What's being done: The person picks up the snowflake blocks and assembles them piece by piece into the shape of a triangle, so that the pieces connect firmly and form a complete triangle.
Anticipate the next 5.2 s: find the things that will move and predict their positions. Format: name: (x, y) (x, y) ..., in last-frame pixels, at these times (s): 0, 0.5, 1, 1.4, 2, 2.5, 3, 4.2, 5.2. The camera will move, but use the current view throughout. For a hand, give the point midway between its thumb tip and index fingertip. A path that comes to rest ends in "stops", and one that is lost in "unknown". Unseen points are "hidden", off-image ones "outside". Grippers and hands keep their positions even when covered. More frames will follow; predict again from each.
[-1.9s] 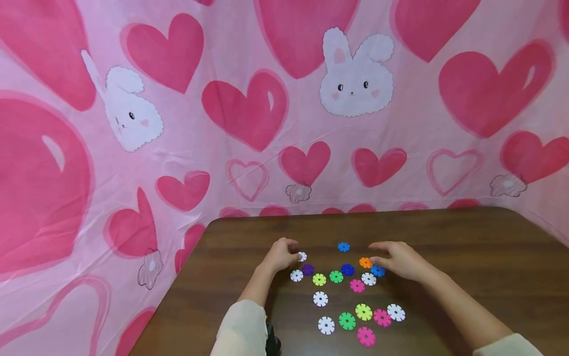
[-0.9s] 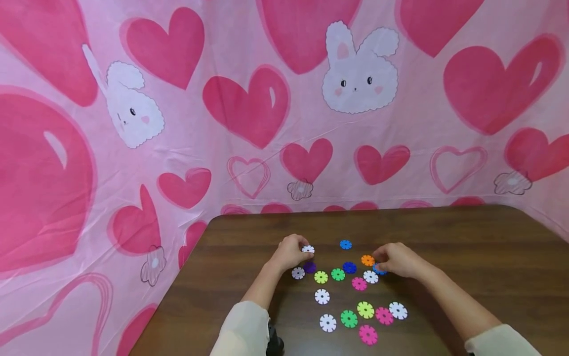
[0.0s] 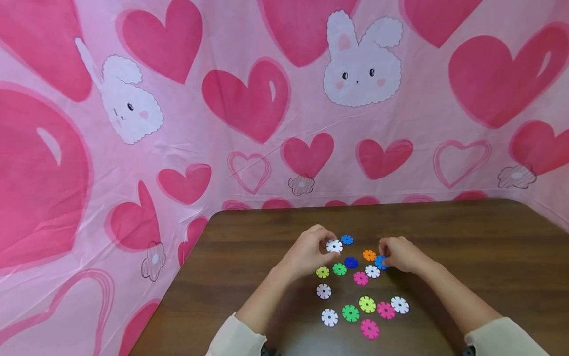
light blue snowflake block: (381, 262) (372, 257) (360, 250) (352, 250) (347, 255) (345, 257) (341, 251) (337, 247) (337, 244)
white snowflake block: (373, 271) (373, 271) (373, 271) (373, 271) (373, 271) (373, 271) (373, 271) (373, 271) (364, 243)
left hand: (339, 251) (333, 246) (331, 248) (335, 252) (336, 255) (335, 259) (330, 254) (326, 249) (325, 247)
right hand: (384, 265) (374, 259) (364, 252) (355, 250) (350, 256) (348, 258) (363, 258) (375, 275) (370, 244)

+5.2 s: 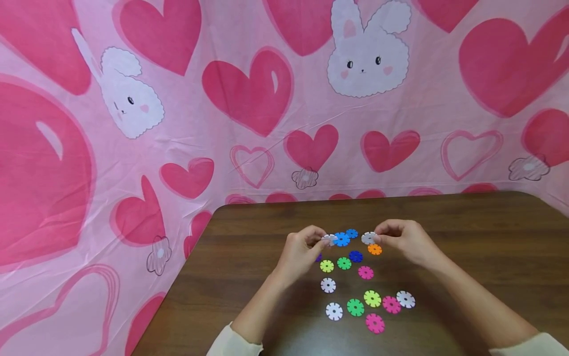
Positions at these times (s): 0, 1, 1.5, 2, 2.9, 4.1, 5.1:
white snowflake block: (369, 238) (360, 243) (357, 243) (356, 243) (350, 240) (347, 236) (344, 236)
orange snowflake block: (375, 249) (375, 249) (375, 249) (375, 249) (375, 249) hidden (362, 236)
left hand: (330, 243) (335, 246) (334, 246) (336, 248) (344, 245) (340, 242) (337, 242)
right hand: (376, 239) (367, 244) (365, 244) (363, 245) (364, 237) unknown

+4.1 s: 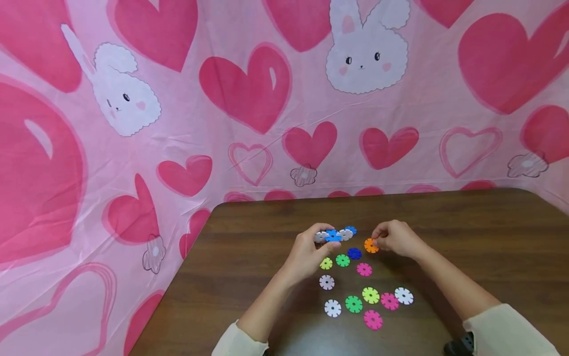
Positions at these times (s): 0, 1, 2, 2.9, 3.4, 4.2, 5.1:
orange snowflake block: hidden (360, 235) (355, 238) (351, 242) (353, 244) stops
white snowflake block: (404, 296) (404, 296) (404, 296) (404, 296) (404, 296) (401, 293) (379, 251)

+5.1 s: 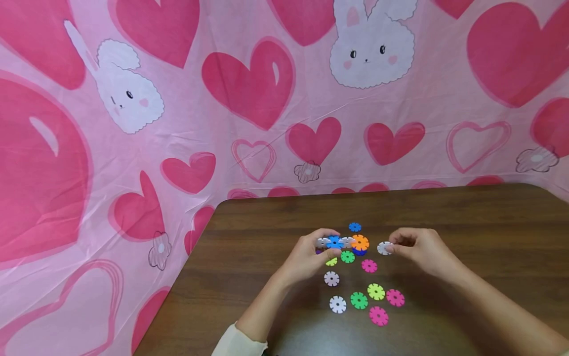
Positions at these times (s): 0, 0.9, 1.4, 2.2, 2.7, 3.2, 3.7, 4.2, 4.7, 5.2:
white snowflake block: (323, 242) (326, 244) (322, 244) (321, 244) (323, 244) (321, 243) (318, 214) (305, 204) (304, 198) (303, 196)
light blue snowflake block: (334, 243) (337, 245) (333, 246) (332, 245) (335, 245) (332, 246) (329, 221) (314, 213) (312, 208) (312, 206)
white snowflake block: (348, 242) (349, 245) (345, 245) (344, 244) (347, 245) (344, 248) (340, 226) (323, 219) (320, 216) (319, 214)
orange snowflake block: (360, 243) (362, 246) (357, 247) (356, 246) (359, 248) (355, 250) (350, 233) (331, 229) (328, 227) (327, 226)
white snowflake block: (385, 248) (378, 245) (372, 247) (370, 244) (371, 248) (367, 252) (360, 237) (342, 235) (338, 232) (337, 232)
right hand: (390, 251) (383, 249) (377, 250) (372, 248) (375, 253) (372, 254) (365, 238) (352, 241) (360, 252) (362, 252)

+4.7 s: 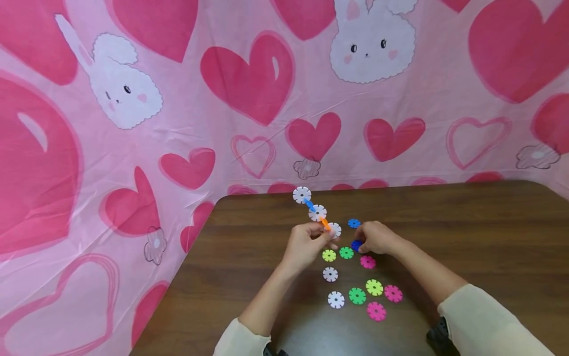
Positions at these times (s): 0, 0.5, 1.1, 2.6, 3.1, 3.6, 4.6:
white snowflake block: (301, 195) (301, 193) (303, 191) (324, 207) (319, 205) (313, 200) (316, 197)
light blue snowflake block: (309, 205) (309, 203) (311, 201) (328, 218) (323, 217) (318, 211) (320, 209)
white snowflake block: (317, 213) (316, 211) (318, 209) (332, 225) (327, 224) (322, 219) (323, 217)
orange snowflake block: (325, 223) (324, 223) (325, 220) (334, 236) (330, 236) (326, 231) (326, 227)
white snowflake block: (334, 229) (333, 229) (334, 226) (340, 240) (336, 239) (331, 236) (330, 233)
dark blue snowflake block: (357, 246) (357, 246) (360, 239) (351, 240) (345, 240) (342, 235) (341, 232)
pink snowflake block: (367, 262) (367, 262) (367, 262) (367, 262) (367, 262) (367, 261) (363, 232)
left hand: (338, 235) (337, 234) (337, 232) (340, 246) (335, 247) (332, 243) (332, 240)
right hand: (358, 249) (360, 250) (361, 241) (354, 241) (352, 240) (367, 264) (364, 236)

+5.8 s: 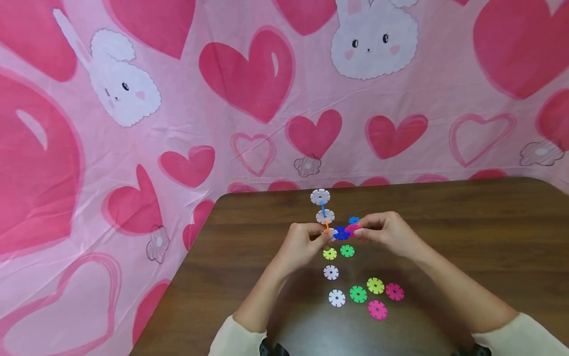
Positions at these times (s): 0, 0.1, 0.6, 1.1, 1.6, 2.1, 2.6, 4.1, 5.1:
white snowflake block: (320, 197) (321, 195) (325, 184) (323, 181) (325, 179) (322, 181) (318, 182) (317, 196) (320, 201)
light blue snowflake block: (323, 209) (323, 208) (328, 199) (326, 196) (327, 193) (324, 195) (321, 196) (318, 208) (321, 212)
white snowflake block: (325, 217) (326, 216) (330, 208) (328, 205) (329, 202) (326, 204) (322, 206) (319, 215) (321, 219)
orange snowflake block: (328, 228) (329, 228) (332, 221) (330, 219) (331, 216) (329, 217) (325, 218) (320, 225) (322, 230)
light blue snowflake block: (354, 221) (354, 221) (354, 221) (357, 218) (359, 216) (362, 213) (366, 213) (363, 230) (362, 243)
right hand: (355, 234) (358, 223) (359, 211) (359, 219) (359, 220) (360, 219) (367, 217) (367, 235) (365, 244)

